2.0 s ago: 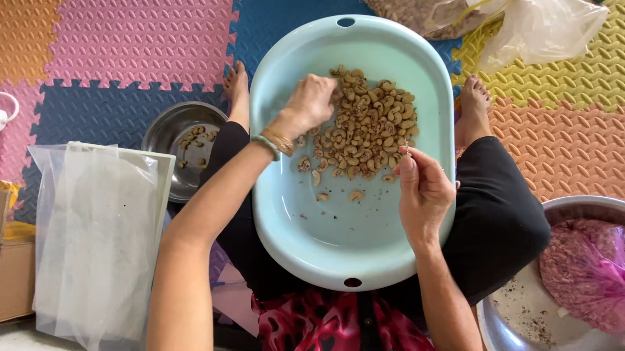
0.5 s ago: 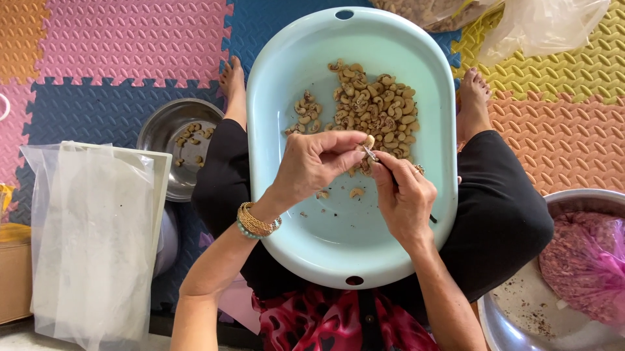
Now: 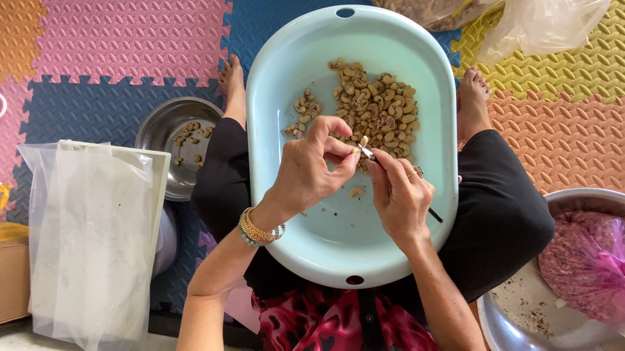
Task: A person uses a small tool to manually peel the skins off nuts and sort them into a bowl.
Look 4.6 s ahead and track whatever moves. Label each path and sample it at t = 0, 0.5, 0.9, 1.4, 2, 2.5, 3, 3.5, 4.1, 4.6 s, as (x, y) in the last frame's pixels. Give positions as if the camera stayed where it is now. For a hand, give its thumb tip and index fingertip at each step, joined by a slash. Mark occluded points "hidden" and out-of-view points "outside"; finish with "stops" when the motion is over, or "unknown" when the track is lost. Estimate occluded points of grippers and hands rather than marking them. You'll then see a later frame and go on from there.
left hand: (354, 155)/(349, 135) (348, 157)/(340, 136) (350, 151)/(340, 134) (348, 157)/(337, 140) (347, 158)/(334, 140) (348, 150)/(334, 134) (353, 161)/(338, 142) (349, 152)/(334, 143) (352, 161)/(336, 140) (346, 150)/(334, 145)
right hand: (373, 161)/(371, 152) (382, 153)/(378, 144) (370, 163)/(367, 155) (377, 156)/(372, 148) (370, 162)/(367, 154) (373, 163)/(367, 154) (384, 152)/(381, 145) (381, 158)/(376, 150) (374, 163)/(371, 153) (382, 163)/(378, 151)

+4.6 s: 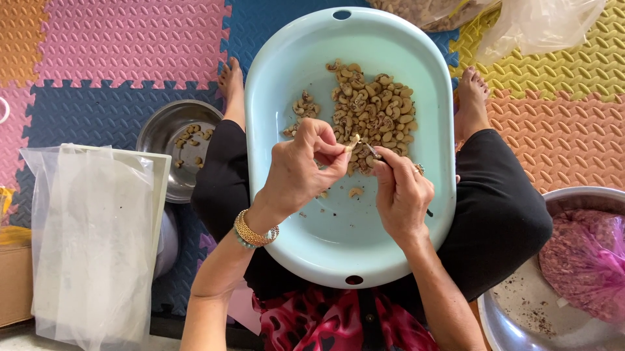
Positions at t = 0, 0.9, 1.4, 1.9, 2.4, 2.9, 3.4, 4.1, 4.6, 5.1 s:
small black-handled peeling knife: (389, 167) (389, 173) (388, 173) (370, 158) (383, 147) (390, 157) (393, 151) (407, 166) stops
cashew nut: (353, 142) (358, 142) (359, 141) (361, 141) (368, 147) (368, 148) (370, 154) (242, 104) hidden hidden
left hand: (344, 150)/(331, 144) (337, 144)/(340, 159) (340, 145)/(346, 161) (343, 143)/(342, 154) (355, 150)/(353, 165) (359, 154)/(350, 154) (364, 161)/(370, 151) (236, 114)/(240, 101) (193, 93)/(180, 73) (346, 68)/(352, 70)
right hand: (380, 163)/(376, 150) (379, 159)/(372, 152) (375, 157)/(367, 152) (377, 157)/(366, 155) (373, 149)/(370, 152) (378, 150)/(377, 151) (373, 151)/(378, 151) (402, 146)/(391, 161) (400, 140)/(390, 147) (400, 143)/(389, 149)

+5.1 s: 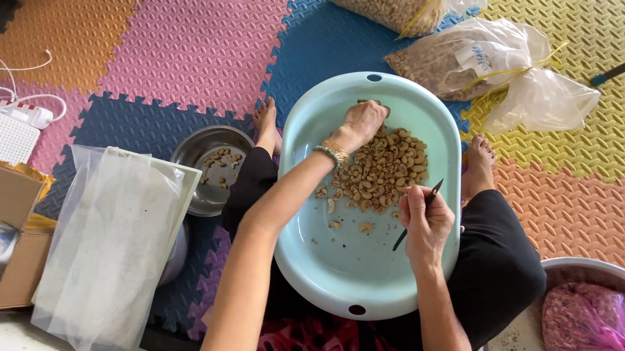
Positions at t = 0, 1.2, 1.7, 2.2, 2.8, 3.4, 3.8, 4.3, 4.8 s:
small black-handled peeling knife: (423, 208) (411, 190) (401, 197) (397, 198) (390, 198) (393, 198) (395, 201) (396, 203) (396, 207)
left hand: (371, 120)/(376, 122) (376, 192)/(387, 171) (367, 191)/(381, 169) (367, 191)/(379, 173) (368, 189)/(382, 174) (371, 193)/(384, 173) (374, 190)/(387, 169) (374, 190)/(388, 170) (372, 190)/(383, 172)
right hand: (416, 187)/(405, 191) (388, 184)/(394, 178) (395, 197)/(392, 176) (392, 198)/(387, 184) (390, 197)/(381, 190) (391, 198)/(382, 187) (390, 197)/(381, 188) (390, 199)/(381, 191) (390, 201)/(382, 193)

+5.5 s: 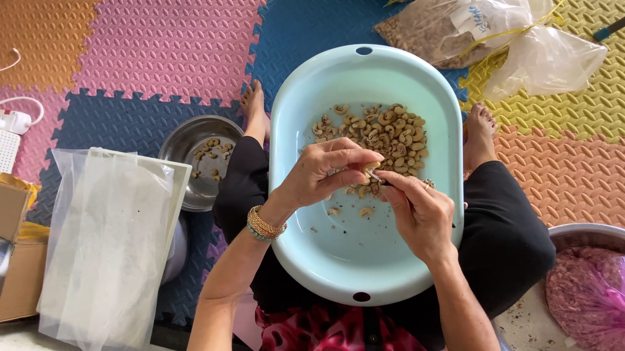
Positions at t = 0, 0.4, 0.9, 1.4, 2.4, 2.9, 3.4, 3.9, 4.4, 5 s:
small black-handled peeling knife: (394, 188) (394, 191) (403, 191) (407, 193) (383, 182) (382, 187) (403, 186) (407, 188) (404, 196) (405, 190)
right hand: (388, 185)/(379, 176) (385, 188)/(378, 181) (385, 184)/(380, 176) (394, 184)/(394, 176) (389, 184)/(380, 184) (389, 187)/(379, 187) (384, 181)/(391, 175) (389, 177)/(392, 172) (389, 185)/(389, 180) (391, 181)/(395, 174)

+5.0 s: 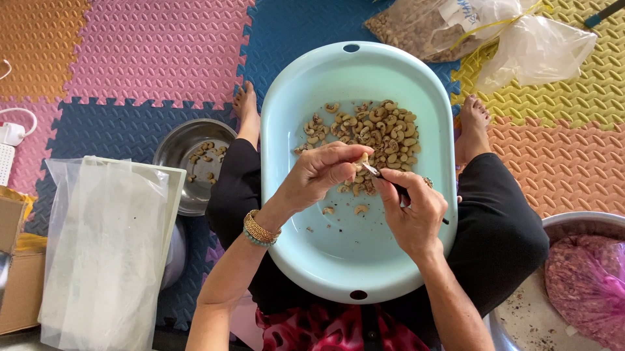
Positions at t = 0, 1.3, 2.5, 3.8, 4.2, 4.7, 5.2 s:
small black-handled peeling knife: (396, 187) (398, 185) (396, 186) (398, 187) (397, 186) (413, 179) (410, 178)
cashew nut: (360, 161) (364, 154) (363, 158) (362, 159) (363, 159) (314, 132) hidden
left hand: (352, 169)/(366, 149) (355, 165)/(364, 142) (359, 171)/(363, 151) (359, 166)/(360, 156) (361, 166)/(361, 156) (313, 140)/(314, 130) (216, 143)/(197, 129)
right hand: (383, 178)/(386, 171) (380, 174)/(386, 168) (382, 175)/(383, 171) (382, 175)/(384, 169) (381, 174)/(385, 170) (401, 169)/(407, 167) (400, 168)/(405, 164)

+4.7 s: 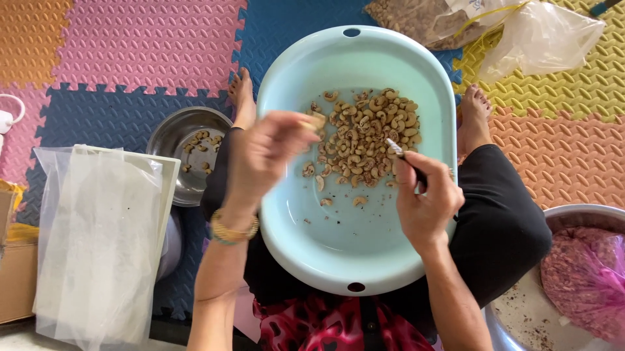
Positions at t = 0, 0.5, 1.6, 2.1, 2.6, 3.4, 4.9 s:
small black-handled peeling knife: (415, 171) (411, 170) (402, 152) (387, 156) (383, 156) (393, 166) (403, 166)
cashew nut: hidden hidden (362, 123) (368, 139) (369, 143) (366, 138) (363, 145)
left hand: (313, 130)/(314, 120) (212, 133)/(192, 119) (361, 126)/(366, 111) (369, 148)/(376, 129) (370, 149)/(369, 127) (366, 149)/(359, 134) (365, 156)/(357, 143)
right hand: (403, 161)/(408, 158) (401, 160)/(407, 156) (390, 147)/(395, 139) (383, 156)/(385, 149) (379, 158)/(381, 145) (386, 159)/(381, 145) (393, 157)/(390, 146)

